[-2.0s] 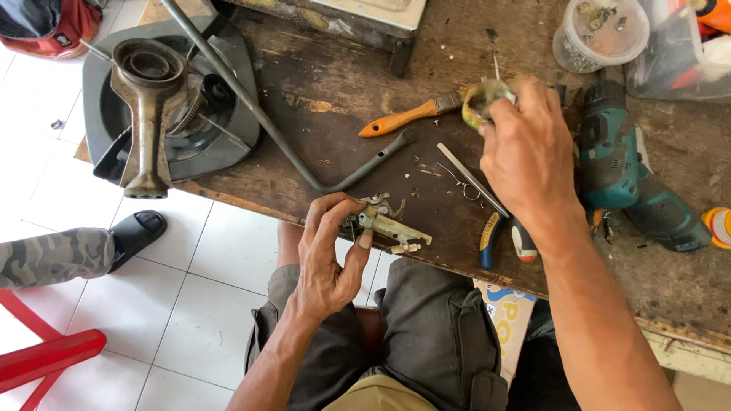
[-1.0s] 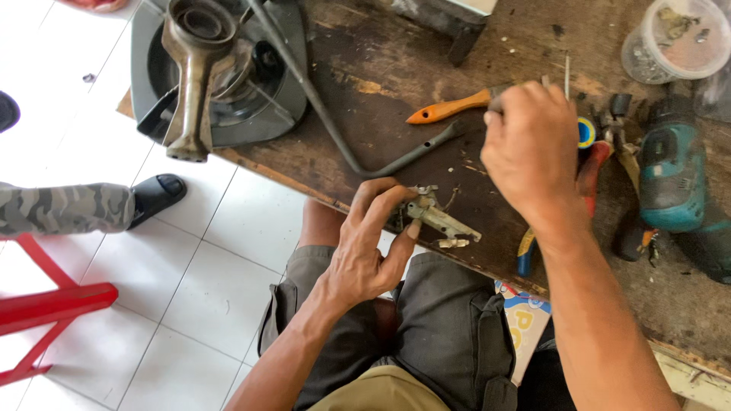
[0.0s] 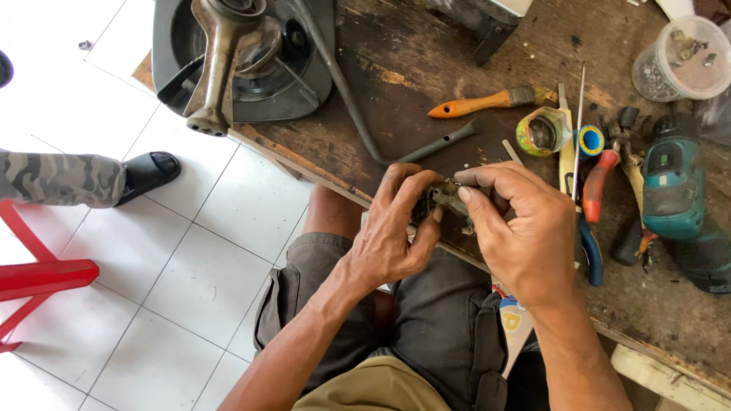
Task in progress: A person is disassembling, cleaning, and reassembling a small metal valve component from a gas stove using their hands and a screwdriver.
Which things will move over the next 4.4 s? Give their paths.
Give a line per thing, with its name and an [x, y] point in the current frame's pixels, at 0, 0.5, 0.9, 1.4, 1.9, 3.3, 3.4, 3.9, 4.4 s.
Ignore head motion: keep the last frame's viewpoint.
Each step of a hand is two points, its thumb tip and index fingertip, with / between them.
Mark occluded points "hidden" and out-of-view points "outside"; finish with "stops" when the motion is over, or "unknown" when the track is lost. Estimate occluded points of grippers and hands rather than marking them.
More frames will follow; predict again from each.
small metal gas valve assembly: [443, 199] [430, 200] [426, 198] [429, 199] [429, 198] [429, 200] [429, 200] [428, 199] [440, 194]
left hand: [434, 213]/[440, 180] [433, 215]/[434, 167] [429, 217]/[425, 166] stops
right hand: [466, 187]/[459, 180] [448, 190]/[444, 187] [446, 192]/[446, 183] [447, 190]/[451, 185] [452, 191]/[453, 185] [448, 193]/[453, 189] [447, 196]/[450, 188] [452, 192]/[455, 187] [549, 235]/[567, 213]

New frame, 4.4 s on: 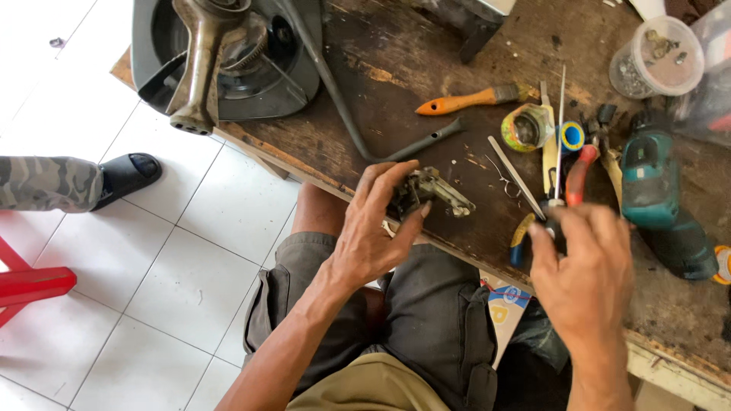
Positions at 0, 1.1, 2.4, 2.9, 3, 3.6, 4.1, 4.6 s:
small metal gas valve assembly: [429, 191] [430, 172] [434, 186] [434, 184] [434, 183] [435, 194] [433, 192] [433, 183]
long screwdriver with black and white handle: [559, 177] hidden [641, 165] [597, 115] [599, 118] [578, 103] [583, 117] [594, 98]
left hand: [423, 207]/[415, 164] [420, 194]/[412, 158] [420, 200]/[426, 165] [419, 197]/[426, 164] [419, 197]/[422, 165] [428, 198]/[429, 167] [423, 197]/[422, 166] [424, 192]/[426, 156]

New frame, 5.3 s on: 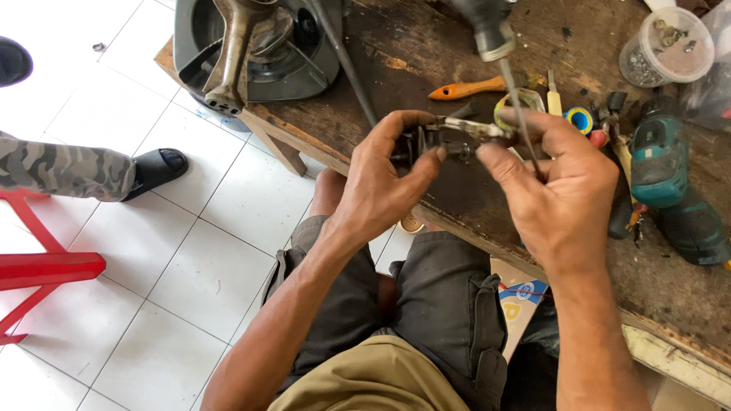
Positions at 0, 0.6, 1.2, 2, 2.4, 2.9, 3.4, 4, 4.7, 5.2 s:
small metal gas valve assembly: [445, 137] [441, 145] [443, 147] [441, 157] [442, 158] [443, 156] stops
long screwdriver with black and white handle: [508, 80] [443, 116] [430, 135] [572, 62] [501, 41] [480, 39] [456, 40] [463, 40] [465, 44] [472, 45]
left hand: [438, 152]/[434, 126] [431, 161]/[421, 122] [426, 153]/[417, 149] [419, 160]/[425, 142] [420, 161]/[426, 143] [422, 161]/[427, 143] [423, 162]/[428, 144] stops
right hand: [486, 147]/[502, 116] [479, 158]/[474, 139] [479, 166]/[474, 156] [521, 99]/[530, 89] [481, 47]/[491, 41] [461, 54]/[467, 45] [442, 51]/[427, 64] [438, 47]/[467, 77] [434, 62]/[448, 72] [437, 75]/[445, 78]

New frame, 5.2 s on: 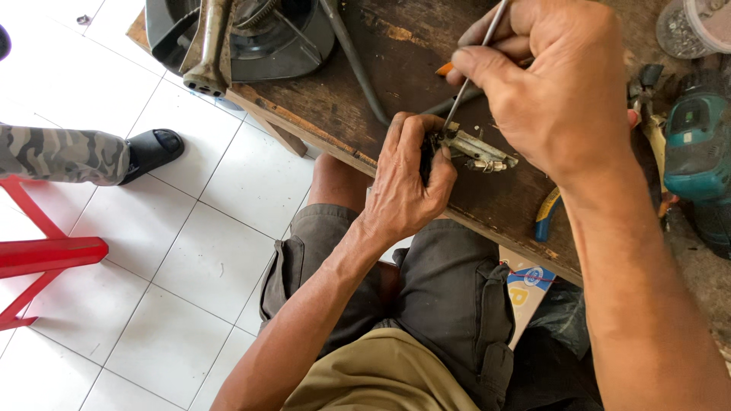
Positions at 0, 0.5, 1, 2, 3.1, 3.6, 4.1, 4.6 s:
small metal gas valve assembly: [464, 146] [464, 147] [465, 153] [403, 90] [394, 101] [399, 96] [399, 100] [424, 119]
long screwdriver with black and white handle: [500, 14] [507, 15] [730, 8] [629, 257] [489, 261] [497, 255] [498, 256] [619, 259]
left hand: [441, 151]/[443, 132] [442, 152]/[445, 132] [445, 153]/[450, 130] [430, 132]/[391, 110] [414, 126]/[391, 90] [417, 114]/[407, 87] [402, 126]/[399, 90] [387, 142]/[407, 116]
right hand: [456, 53]/[466, 56] [464, 66]/[465, 69] [609, 59]/[612, 47] [681, 250]/[705, 217] [520, 317]/[529, 292] [526, 323]/[536, 295] [529, 332]/[530, 304] [523, 280]/[524, 268]

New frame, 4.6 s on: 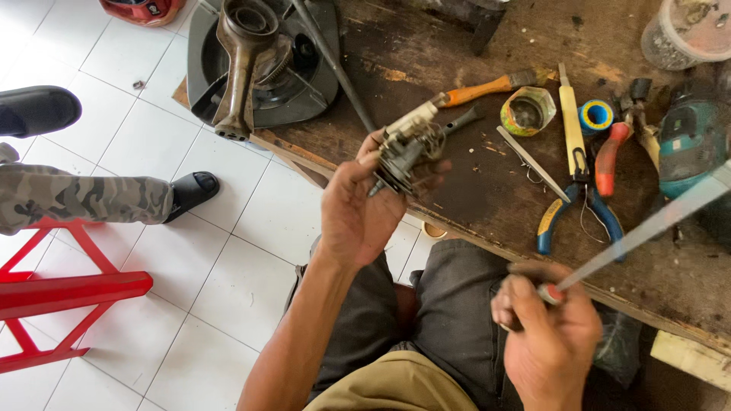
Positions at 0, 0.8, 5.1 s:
small metal gas valve assembly: [409, 143] [451, 187] [447, 166]
long screwdriver with black and white handle: [605, 258] [585, 141] hidden
left hand: [378, 163]/[396, 141] [453, 219]/[442, 176] [442, 178]/[440, 135]
right hand: [518, 283]/[519, 272] [498, 200]/[512, 173] unknown

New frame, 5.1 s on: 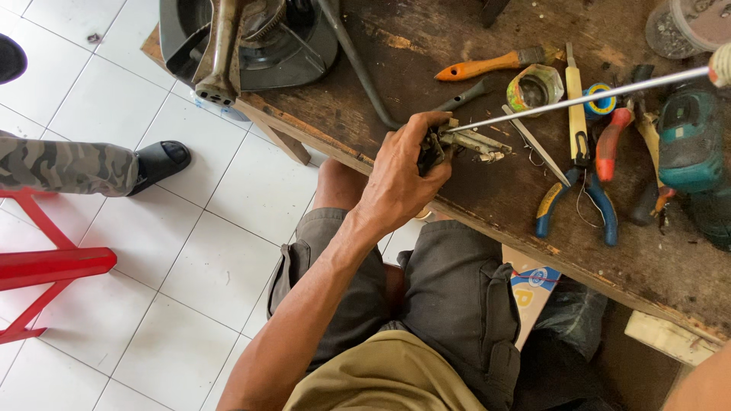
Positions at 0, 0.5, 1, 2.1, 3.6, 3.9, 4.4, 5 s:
long screwdriver with black and white handle: hidden hidden [569, 8] [542, 15] [425, 32] [422, 58] [428, 58] [428, 58]
left hand: [448, 156]/[450, 109] [453, 170]/[460, 121] [449, 171]/[459, 129] [451, 162]/[455, 129] [444, 154]/[443, 125] stops

